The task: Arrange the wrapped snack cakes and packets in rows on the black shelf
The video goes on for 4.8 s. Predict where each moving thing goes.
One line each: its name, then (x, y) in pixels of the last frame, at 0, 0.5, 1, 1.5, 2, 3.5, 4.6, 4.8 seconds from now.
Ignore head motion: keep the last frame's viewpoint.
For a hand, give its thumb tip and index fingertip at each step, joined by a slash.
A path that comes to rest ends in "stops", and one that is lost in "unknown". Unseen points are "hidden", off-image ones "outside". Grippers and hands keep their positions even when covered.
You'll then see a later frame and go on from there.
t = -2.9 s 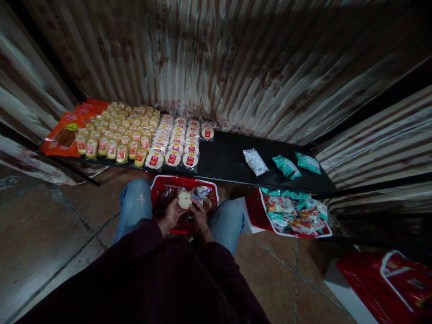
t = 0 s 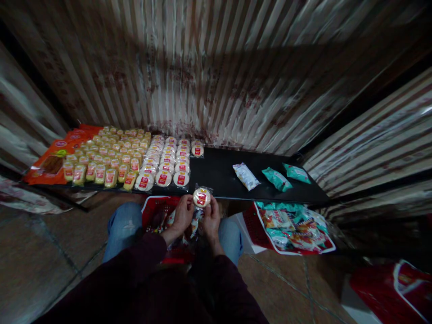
round white wrapped cake with red label: (201, 197) (206, 182) (206, 172) (203, 164) (201, 158) (198, 155) stops
left hand: (192, 205)/(194, 200) (196, 191)/(200, 182) (199, 182)/(201, 173) (200, 172)/(201, 164) (200, 165)/(201, 159) unknown
right hand: (209, 205)/(210, 196) (214, 188)/(215, 181) (213, 178)/(213, 171) (209, 169)/(209, 162) (207, 162)/(207, 156) stops

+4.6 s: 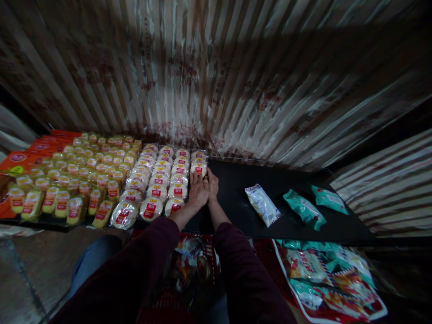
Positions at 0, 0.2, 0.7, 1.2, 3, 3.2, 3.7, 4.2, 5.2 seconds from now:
round white wrapped cake with red label: hidden hidden hidden hidden hidden hidden hidden (167, 264) (165, 277)
left hand: (205, 181)/(203, 175) (206, 182)/(205, 176) (208, 199)/(210, 197) (197, 236)/(203, 225) (168, 274)/(170, 264) (170, 269)/(170, 259) (176, 266)/(173, 269) (165, 265)/(163, 261) (157, 267)/(160, 264)
right hand: (206, 178)/(206, 170) (208, 179)/(209, 170) (208, 195)/(207, 186) (199, 229)/(193, 218) unknown

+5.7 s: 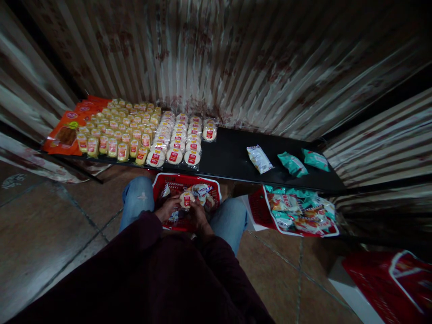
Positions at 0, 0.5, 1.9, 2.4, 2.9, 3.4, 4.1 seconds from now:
round white wrapped cake with red label: (187, 201) (189, 199) (189, 196) (184, 200) (188, 199) (193, 196) (201, 194)
left hand: (182, 201)/(183, 197) (185, 198)/(184, 196) (191, 200)/(190, 197) (182, 200)/(183, 198) (186, 196)/(187, 197) (189, 202)/(191, 197) (193, 199)/(196, 190)
right hand: (190, 202)/(190, 200) (194, 201)/(192, 199) (192, 203)/(191, 198) (193, 203)/(192, 198) (194, 204)/(191, 199) (196, 200)/(193, 198) (209, 199)/(203, 198)

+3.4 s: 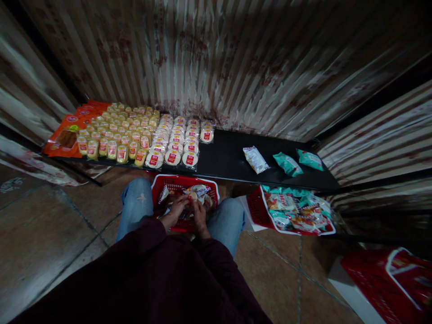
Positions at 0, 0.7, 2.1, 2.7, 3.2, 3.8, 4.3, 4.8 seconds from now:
round white wrapped cake with red label: (191, 196) (199, 194) (213, 160) (214, 148) (212, 144) (210, 142) stops
left hand: (188, 202)/(189, 198) (191, 199)/(194, 191) (206, 167)/(210, 162) (211, 157)/(212, 149) (212, 150)/(211, 144) (212, 145)/(209, 141) (220, 145)/(217, 138) (212, 148)/(211, 142)
right hand: (195, 200)/(191, 198) (207, 199)/(201, 198) (221, 165)/(222, 160) (220, 153)/(221, 148) (216, 149)/(218, 145) (214, 147)/(216, 142) stops

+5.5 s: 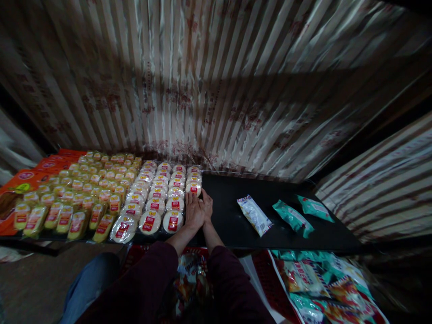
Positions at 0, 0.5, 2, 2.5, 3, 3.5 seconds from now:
left hand: (199, 202)/(197, 193) (200, 201)/(196, 193) (200, 213)/(195, 195) (203, 218)/(199, 202) (198, 245)/(203, 227) (177, 301)/(184, 279)
right hand: (199, 200)/(199, 192) (206, 190)/(207, 183) unknown

